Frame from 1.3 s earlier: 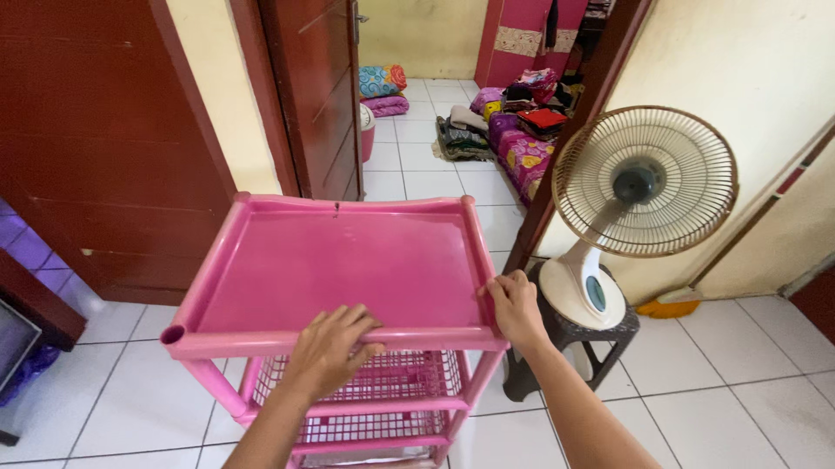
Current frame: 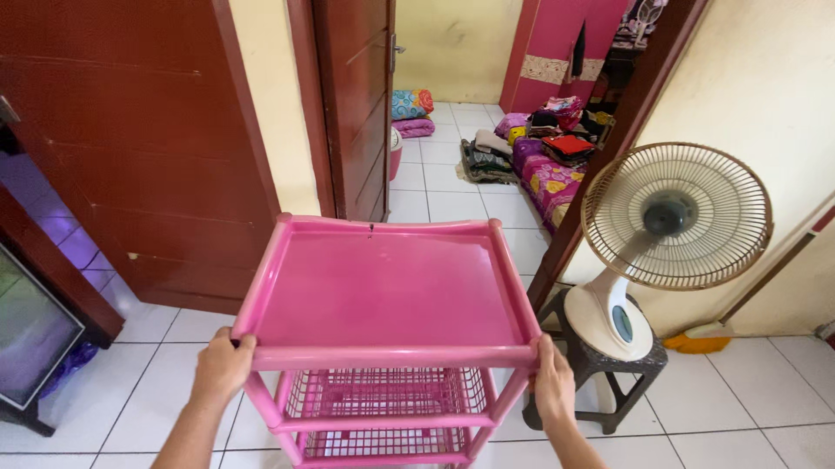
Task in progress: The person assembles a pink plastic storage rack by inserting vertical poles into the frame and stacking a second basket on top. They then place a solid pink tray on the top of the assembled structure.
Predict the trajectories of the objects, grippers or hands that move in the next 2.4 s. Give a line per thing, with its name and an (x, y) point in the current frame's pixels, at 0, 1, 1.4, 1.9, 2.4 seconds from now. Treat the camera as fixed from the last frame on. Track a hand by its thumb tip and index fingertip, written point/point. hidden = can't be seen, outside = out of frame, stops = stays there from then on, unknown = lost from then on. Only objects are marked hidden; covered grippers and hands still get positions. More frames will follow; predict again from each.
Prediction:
pink plastic storage rack: (386, 328) (393, 313) (409, 309) (414, 314) (414, 332)
left hand: (246, 338)/(236, 341) (361, 323)/(352, 358) (319, 318)/(316, 313) (450, 381)/(452, 364) (387, 370)/(378, 329)
right hand: (547, 339)/(531, 345) (428, 367)/(476, 324) (462, 398)/(438, 366) (490, 336)/(517, 320) (515, 370)/(535, 338)

